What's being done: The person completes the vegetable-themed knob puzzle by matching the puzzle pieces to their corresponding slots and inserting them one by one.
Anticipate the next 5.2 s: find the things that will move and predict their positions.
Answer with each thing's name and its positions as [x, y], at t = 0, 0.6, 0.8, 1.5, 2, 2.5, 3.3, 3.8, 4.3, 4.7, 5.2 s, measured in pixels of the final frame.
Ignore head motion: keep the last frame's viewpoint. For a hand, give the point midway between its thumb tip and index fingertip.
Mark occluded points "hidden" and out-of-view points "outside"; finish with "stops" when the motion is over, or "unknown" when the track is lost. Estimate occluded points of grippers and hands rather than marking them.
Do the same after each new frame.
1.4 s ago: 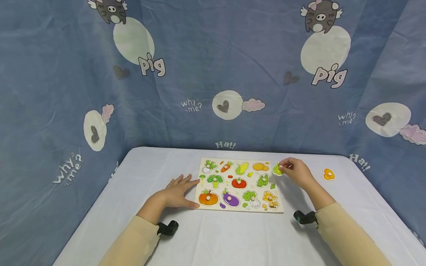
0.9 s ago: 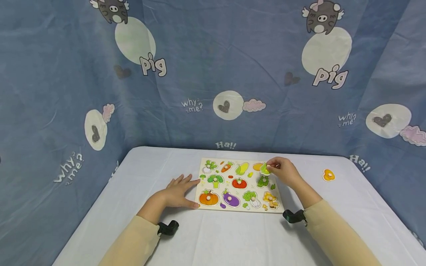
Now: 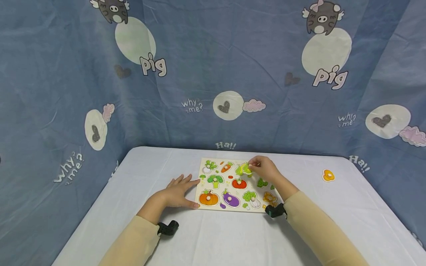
right hand: [242, 165] [236, 166] [235, 166] [234, 167] [234, 168] [234, 168] [243, 163] [253, 164] [268, 163] [280, 164] [295, 167]

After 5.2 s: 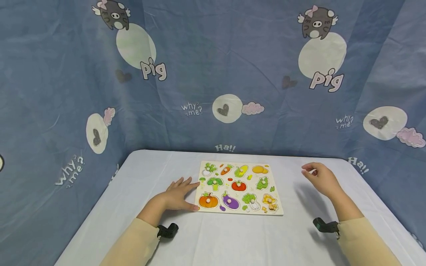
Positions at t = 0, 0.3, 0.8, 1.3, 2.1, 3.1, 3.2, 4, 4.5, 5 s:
orange potato puzzle piece: [327, 177] [327, 177] [327, 177] [327, 177] [327, 177] [325, 176] [325, 176] [314, 174] [299, 171] [285, 170]
right hand: [294, 169] [303, 171] [318, 173] [321, 175] [321, 176] [320, 176] [320, 176] [307, 173] [292, 170] [277, 169]

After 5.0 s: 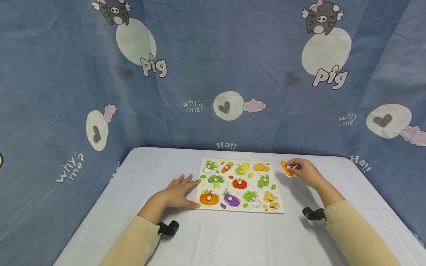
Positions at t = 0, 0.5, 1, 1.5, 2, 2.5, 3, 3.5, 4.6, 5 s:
orange potato puzzle piece: [287, 168] [272, 169] [266, 169] [263, 169] stops
right hand: [278, 167] [264, 168] [259, 168] [256, 169] [255, 168] [254, 166] [254, 166] [253, 166] [254, 167] [258, 168]

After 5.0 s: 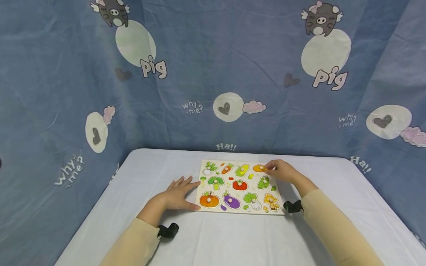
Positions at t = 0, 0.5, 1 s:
right hand: [258, 170] [263, 175] [271, 180]

